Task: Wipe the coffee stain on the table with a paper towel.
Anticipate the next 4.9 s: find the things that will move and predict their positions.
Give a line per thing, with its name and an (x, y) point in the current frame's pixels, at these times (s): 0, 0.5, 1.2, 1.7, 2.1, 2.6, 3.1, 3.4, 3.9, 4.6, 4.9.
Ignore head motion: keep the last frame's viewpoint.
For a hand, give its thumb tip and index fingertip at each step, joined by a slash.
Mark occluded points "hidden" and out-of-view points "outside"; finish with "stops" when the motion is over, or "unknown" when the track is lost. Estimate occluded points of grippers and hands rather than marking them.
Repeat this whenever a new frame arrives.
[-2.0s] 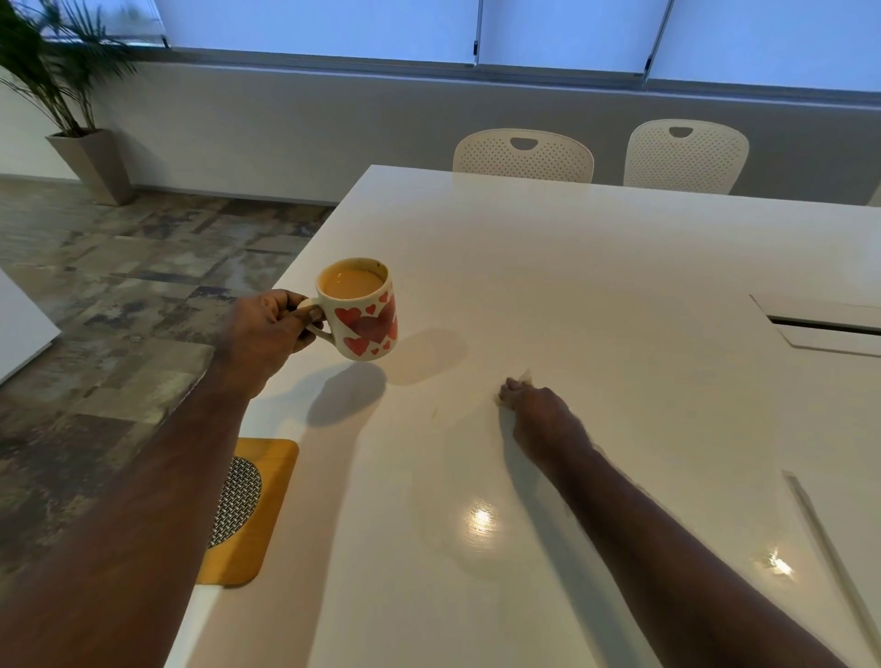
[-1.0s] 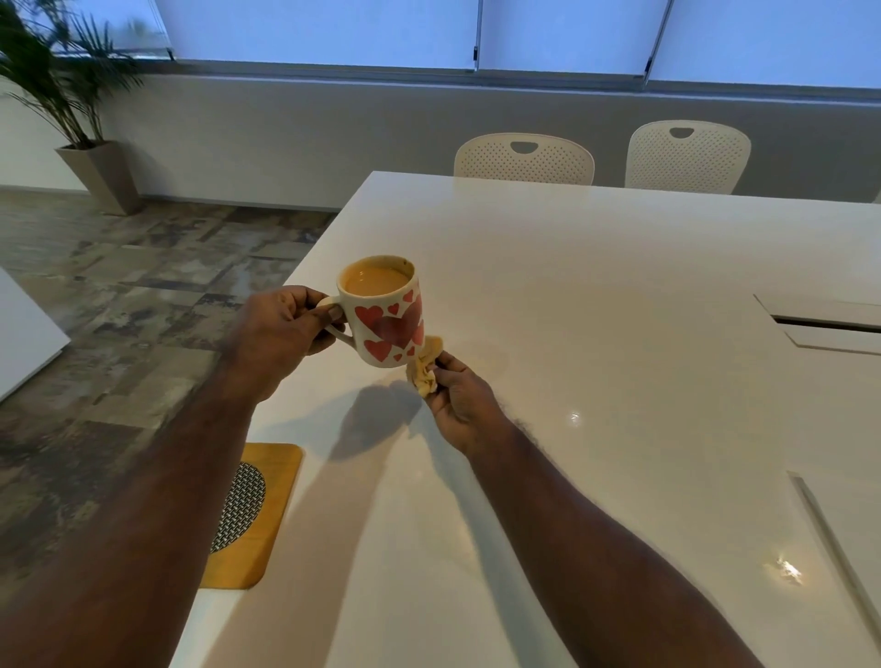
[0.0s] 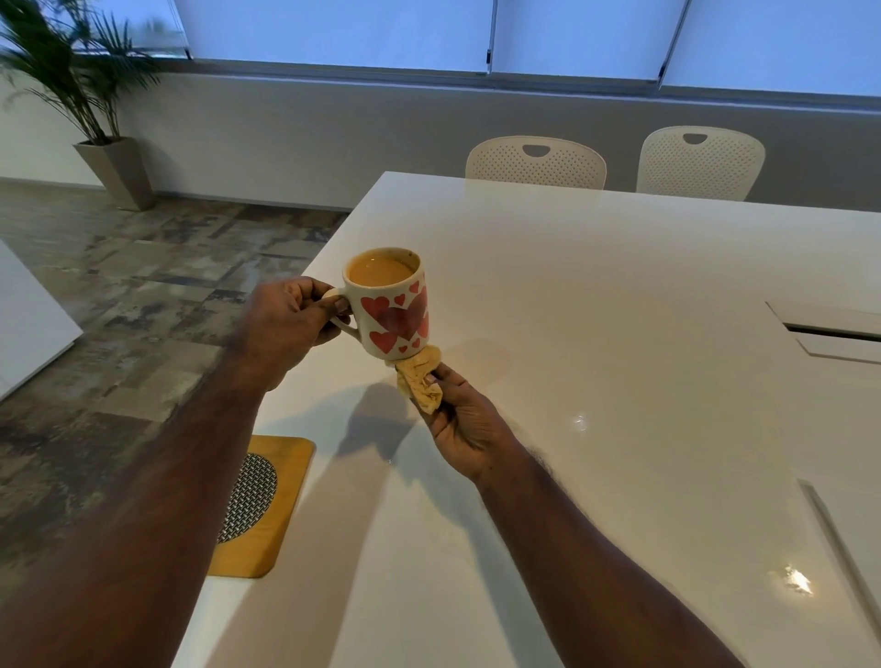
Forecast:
white mug with red hearts: (388, 306) (404, 307) (406, 360) stops
stained paper towel: (420, 377) (432, 354) (547, 418) (606, 442) (487, 497) (724, 479) (758, 430) (701, 478) (734, 417) (579, 369) (477, 515)
left hand: (338, 295)/(344, 299) (354, 296)/(360, 301) (367, 356)/(369, 358) (366, 365)/(367, 359) (391, 456)/(380, 423) (410, 473)/(390, 436) stops
right hand: (428, 380)/(413, 361) (427, 350)/(417, 334) (556, 424)/(545, 404) (629, 471)/(603, 437) (491, 560)/(473, 504) (699, 494)/(712, 467) (691, 428)/(739, 423) (660, 495)/(695, 462) (664, 414)/(707, 403) (558, 385)/(571, 365) (497, 564)/(482, 508)

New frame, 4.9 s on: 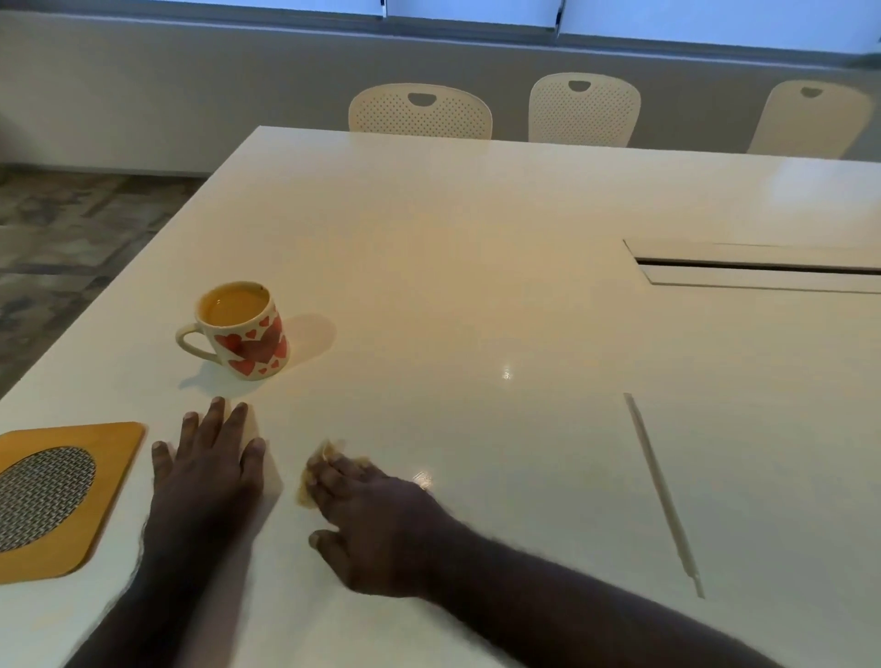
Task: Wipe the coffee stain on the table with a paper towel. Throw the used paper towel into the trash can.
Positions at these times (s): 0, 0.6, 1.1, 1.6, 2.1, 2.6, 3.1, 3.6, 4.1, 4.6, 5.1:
stained paper towel: (319, 471) (534, 355) (591, 402) (568, 412) (375, 348) (496, 406) (432, 408) (382, 580) (197, 559) outside outside
left hand: (255, 442)/(239, 408) (256, 439)/(241, 405) (254, 438)/(240, 408) (256, 440)/(240, 409) (257, 437)/(240, 403) (253, 437)/(238, 404) (254, 437)/(239, 406) (258, 436)/(239, 405) (119, 490)/(140, 457) outside outside
right hand: (334, 514)/(330, 464) (498, 388)/(522, 362) (561, 419)/(589, 395) (529, 423)/(566, 396) (362, 377)/(372, 349) (493, 424)/(498, 398) (427, 442)/(424, 403) (426, 585)/(352, 561) (217, 566)/(201, 522) outside outside

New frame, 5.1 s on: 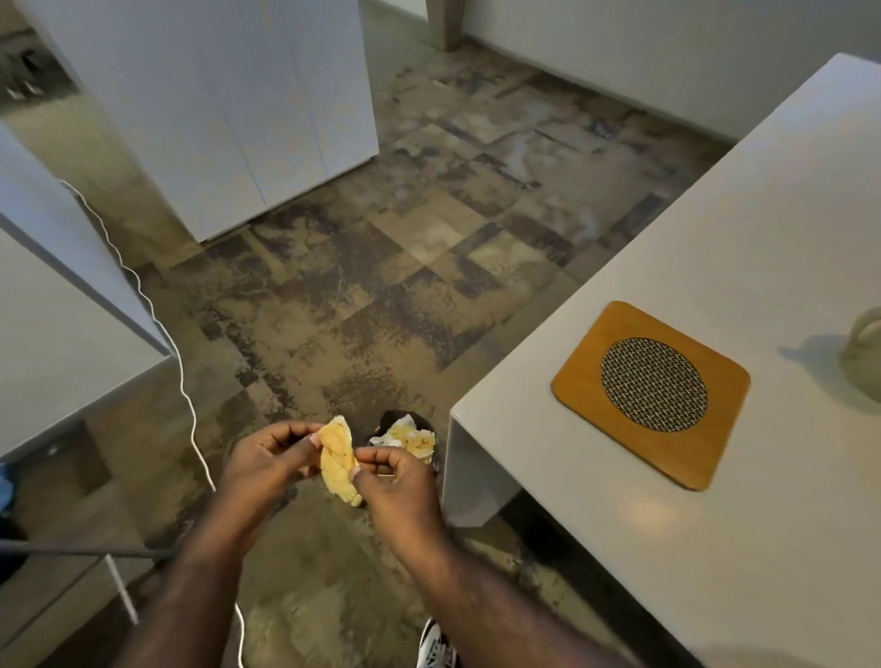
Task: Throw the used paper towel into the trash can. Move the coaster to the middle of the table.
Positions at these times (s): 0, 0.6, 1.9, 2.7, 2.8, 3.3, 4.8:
stained paper towel: (340, 461) (406, 423) hidden hidden hidden hidden hidden
square wooden coaster with mesh center: (654, 386) (654, 386) (654, 386) (651, 384) (652, 385) (680, 390) outside
left hand: (321, 440)/(329, 432) (351, 397)/(348, 385) (518, 326)/(519, 299) (587, 357)/(582, 362) (585, 357)/(582, 363) (613, 377)/(599, 361) outside
right hand: (353, 472)/(353, 455) (396, 431)/(392, 431) (595, 445)/(608, 389) (691, 444)/(716, 412) (698, 441)/(717, 408) (770, 458)/(783, 424) outside

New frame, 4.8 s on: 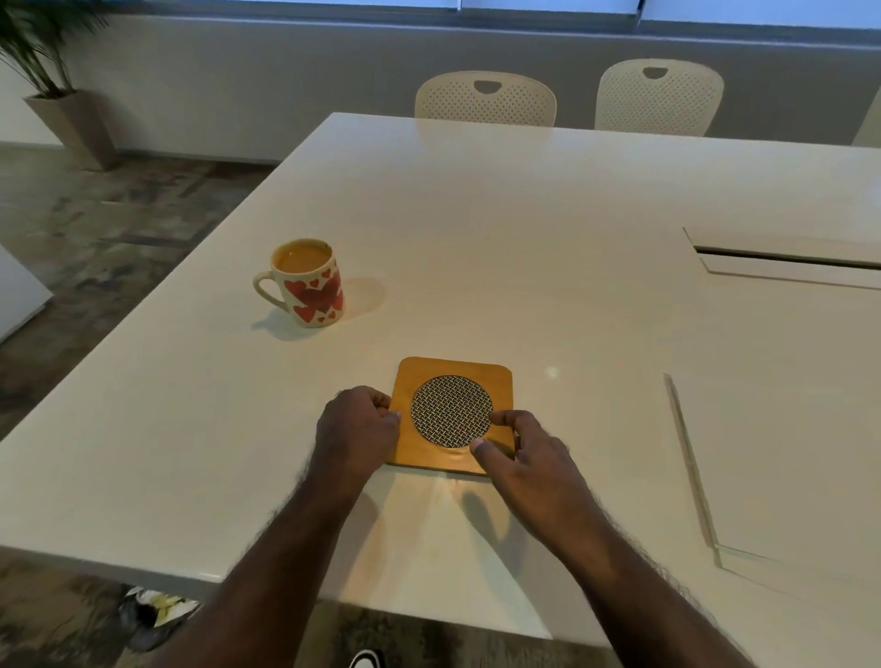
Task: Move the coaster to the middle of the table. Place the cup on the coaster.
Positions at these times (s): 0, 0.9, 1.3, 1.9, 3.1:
white mug with red hearts: (310, 284) (310, 284) (309, 283) (310, 284) (455, 378)
square wooden coaster with mesh center: (452, 412) (444, 432) stops
left hand: (394, 404)/(381, 392) (284, 313)/(271, 296) (264, 289)/(256, 271) (268, 280)/(272, 280) (403, 370)/(410, 365)
right hand: (477, 435)/(492, 408) (398, 326)/(425, 284) (298, 315)/(342, 259) (296, 299)/(324, 254) (426, 403)/(473, 336)

